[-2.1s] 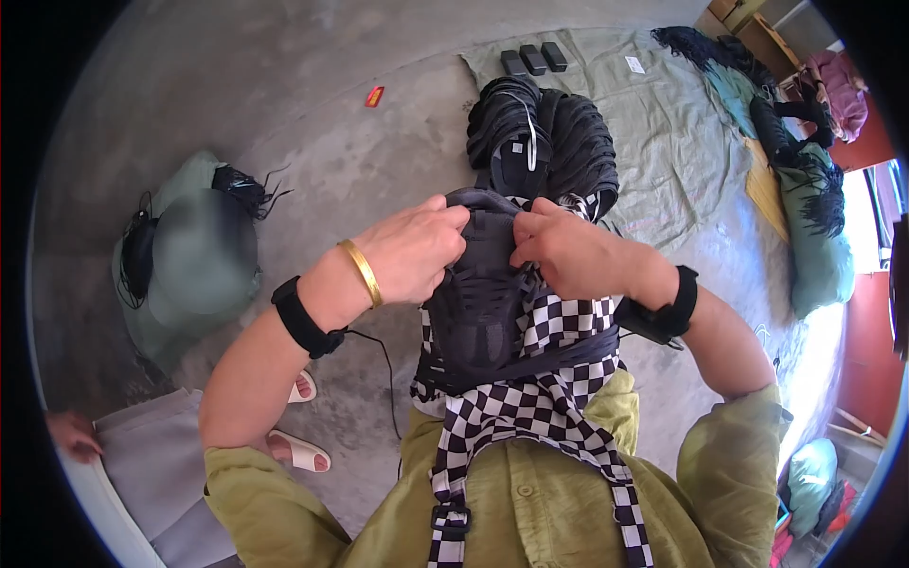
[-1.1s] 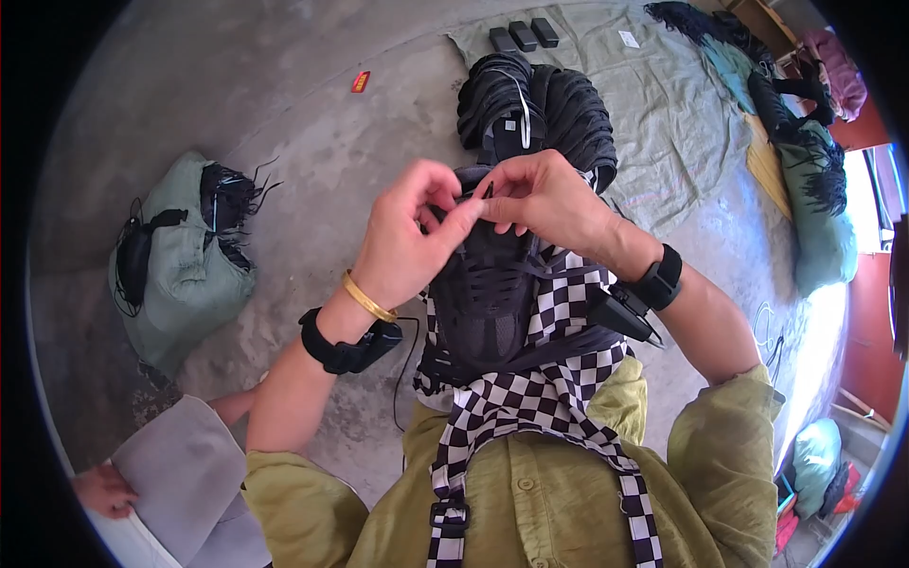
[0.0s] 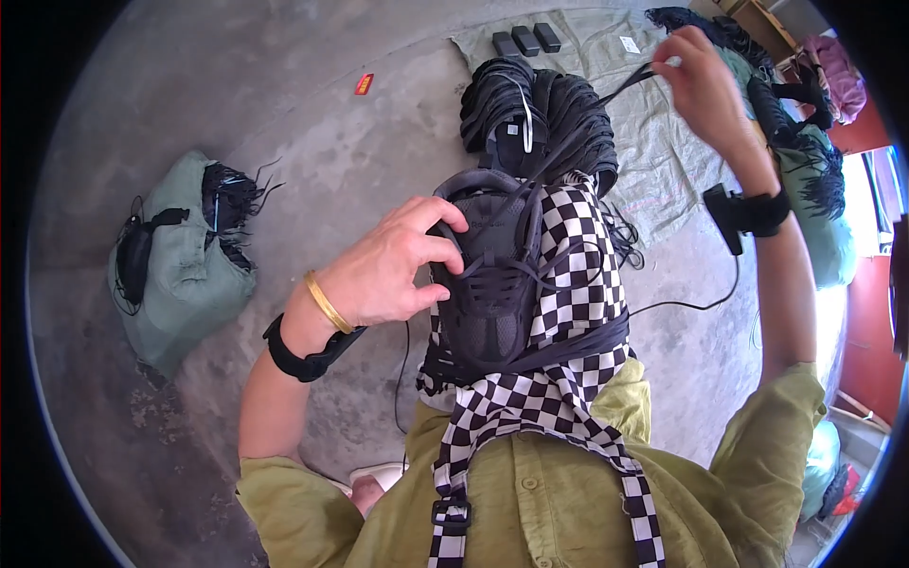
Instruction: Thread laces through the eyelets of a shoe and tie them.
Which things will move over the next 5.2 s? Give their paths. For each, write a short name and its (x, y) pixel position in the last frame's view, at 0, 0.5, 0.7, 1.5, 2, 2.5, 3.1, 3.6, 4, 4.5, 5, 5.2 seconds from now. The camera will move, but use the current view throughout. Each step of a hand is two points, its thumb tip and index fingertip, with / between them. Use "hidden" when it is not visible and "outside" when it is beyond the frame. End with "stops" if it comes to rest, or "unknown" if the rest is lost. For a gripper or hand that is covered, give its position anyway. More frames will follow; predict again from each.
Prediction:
left hand: (441, 293)/(448, 277) (531, 194)/(510, 190) (535, 205)/(513, 206) (253, 124)/(246, 137) (416, 215)/(415, 181) (466, 250)/(463, 244) (419, 262)/(408, 256) (411, 262)/(413, 252) (408, 256)/(410, 246) (380, 261)/(381, 245) (332, 266)/(334, 247) (331, 258)/(334, 236)
right hand: (661, 61)/(663, 56) (718, 116)/(718, 108) (603, 238)/(607, 226) (546, 260)/(553, 240) (526, 246)/(523, 221) (541, 254)/(544, 244) (638, 341)/(635, 339) (607, 461)/(602, 451) (607, 421)/(604, 407) (544, 276)/(538, 242) (671, 265)/(666, 249) (717, 238)/(719, 227)

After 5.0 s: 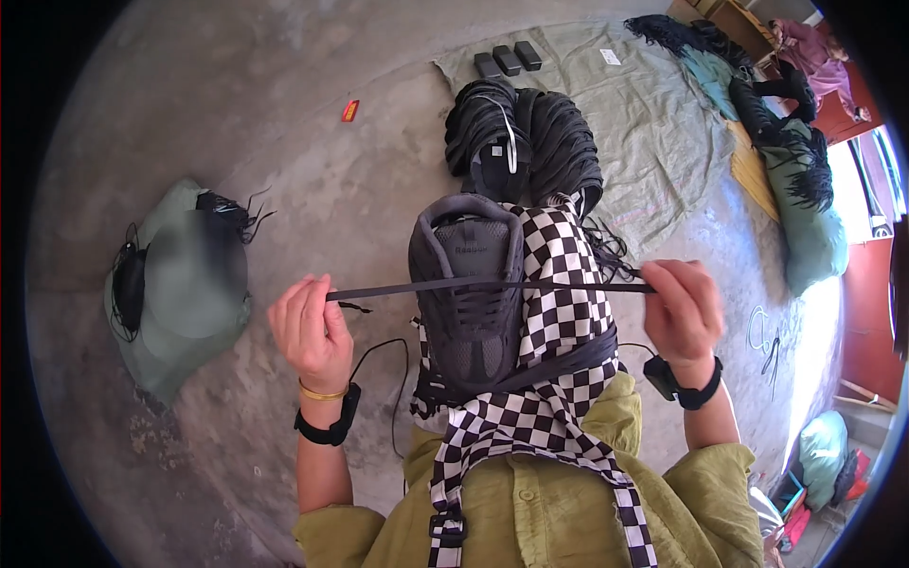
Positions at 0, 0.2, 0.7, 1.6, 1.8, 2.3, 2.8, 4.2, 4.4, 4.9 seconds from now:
black shoelace: (476, 294) (476, 290) (473, 291) (472, 296) (450, 302) (401, 276) (334, 253) hidden hidden (469, 282)
left hand: (324, 295)/(324, 278) (322, 288)/(324, 267) (326, 282)/(326, 265) (310, 291)/(305, 277) (316, 302)/(312, 290) (314, 291)/(311, 283) (289, 274)/(277, 267) (410, 140)/(414, 137) (417, 140)/(421, 134) (337, 245)/(340, 240)
right hand: (656, 278)/(649, 264) (701, 248)/(701, 236) (632, 268)/(628, 244) (577, 291)/(561, 255) (575, 280)/(566, 254) (629, 289)/(628, 258) (640, 425)/(641, 413) (601, 204)/(595, 197) (567, 242)/(562, 236) (594, 294)/(596, 287)

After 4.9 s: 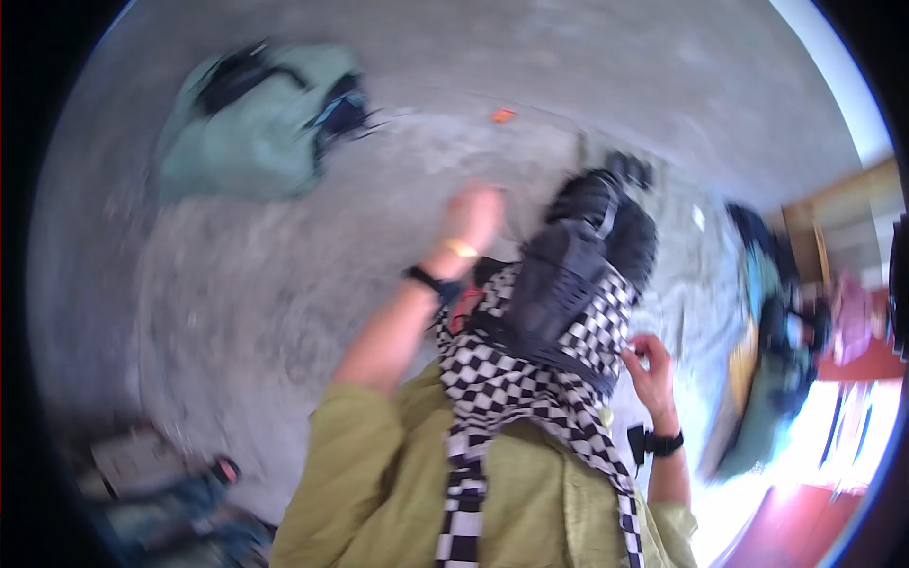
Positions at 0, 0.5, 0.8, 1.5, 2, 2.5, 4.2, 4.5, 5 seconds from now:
black shoelace: (564, 288) (568, 283) (538, 291) (537, 300) (579, 292) (568, 295) (572, 299) (577, 298) (567, 299)
left hand: (496, 197)/(495, 196) (423, 178)/(429, 171) (452, 201)/(454, 199) (513, 222)/(520, 226) (402, 168)/(411, 160) (364, 179)/(371, 172) (553, 265)/(551, 257) (557, 267)/(570, 269) (545, 260)/(559, 262)
right hand: (627, 350)/(630, 347) (665, 375)/(671, 368) (601, 331)/(610, 312) (597, 320)/(600, 306) (714, 340)/(720, 327) (723, 391)/(727, 382) (606, 316)/(610, 308) (610, 309)/(617, 286) (612, 307)/(607, 301)

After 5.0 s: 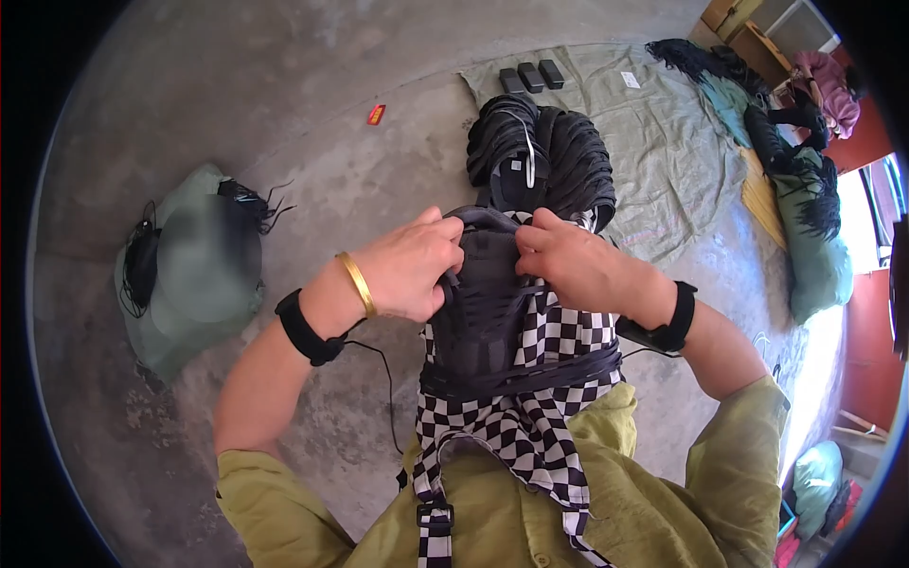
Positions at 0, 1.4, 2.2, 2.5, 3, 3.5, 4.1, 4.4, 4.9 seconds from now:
black shoelace: (483, 304) (498, 293) (511, 316) (503, 301) (512, 295) (496, 285) (483, 296) stops
left hand: (431, 280)/(449, 270) (473, 302)/(461, 290) (521, 258)/(520, 254) (451, 220)/(461, 228) (379, 201)/(400, 196) (262, 198)/(281, 188) (285, 251)/(297, 240) (412, 261)/(421, 250) (442, 274)/(441, 276)
right hand: (544, 276)/(535, 272) (582, 20)/(581, 28) unknown

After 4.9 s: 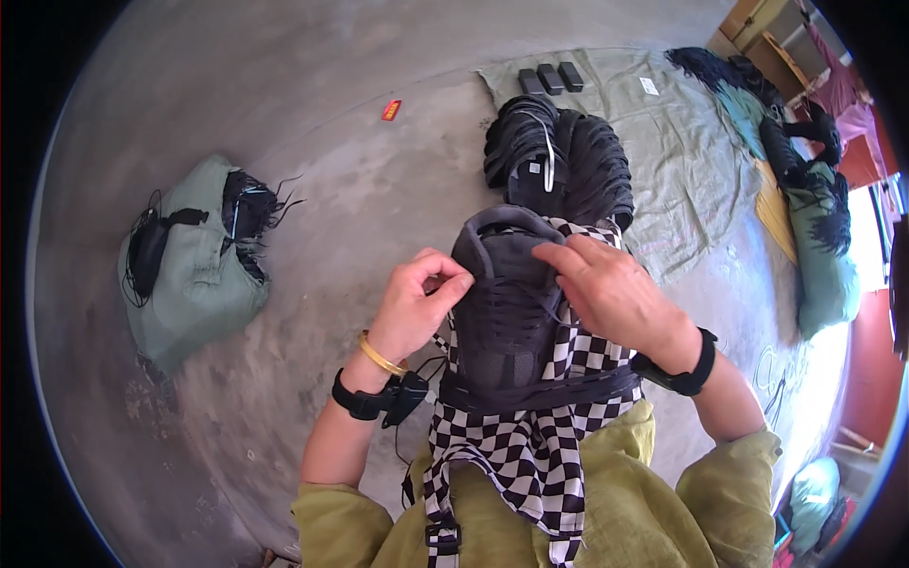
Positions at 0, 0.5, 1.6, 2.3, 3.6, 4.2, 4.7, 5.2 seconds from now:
left hand: (466, 279)/(465, 281) (485, 271)/(498, 268) (499, 180)/(497, 182) (451, 193)/(447, 207) (486, 298)/(493, 287) (482, 325)/(488, 318) (467, 335)/(476, 310) (435, 329)/(452, 307)
right hand: (571, 281)/(554, 264) (574, 282)/(564, 270) (514, 181)/(516, 186) (564, 183)/(579, 194) (564, 304)/(553, 293) (564, 318)/(560, 310) (559, 340)/(556, 321) (582, 325)/(569, 310)

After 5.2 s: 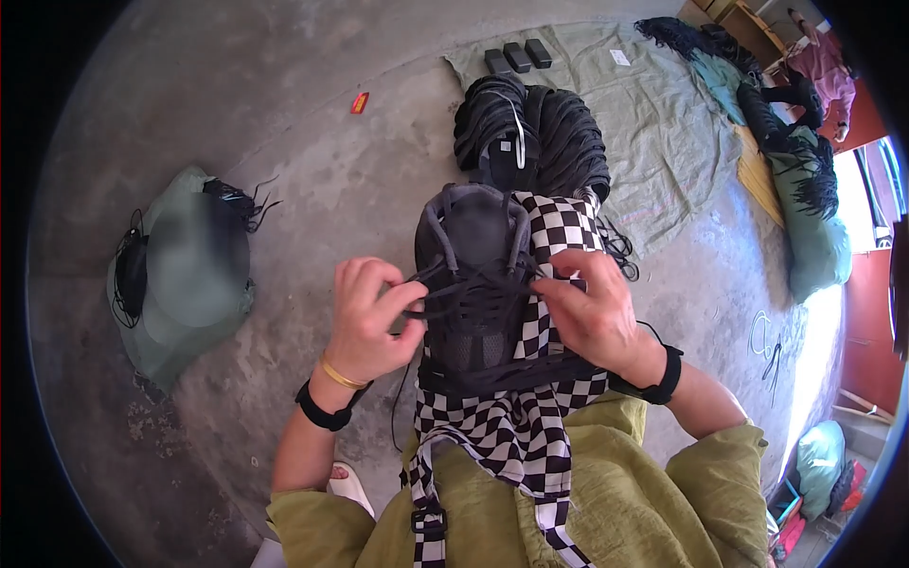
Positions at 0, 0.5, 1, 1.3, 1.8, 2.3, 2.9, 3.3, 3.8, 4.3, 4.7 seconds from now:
left hand: (407, 315)/(420, 291) (416, 221)/(411, 212) (457, 179)/(460, 171) (454, 156)/(455, 153) (460, 154)/(460, 152) (423, 272)/(429, 265) (435, 279)/(437, 266) (417, 297)/(411, 283) (417, 316)/(407, 300) (404, 297)/(412, 280) (469, 232)/(441, 218)
right hand: (555, 299)/(539, 284) (553, 223)/(548, 210) (493, 173)/(495, 167) (482, 172)/(483, 165) (479, 174)/(481, 166) (540, 267)/(539, 258) (532, 272)/(529, 257) (560, 286)/(550, 279) (545, 298)/(536, 283) (541, 311)/(537, 302) (497, 223)/(515, 216)

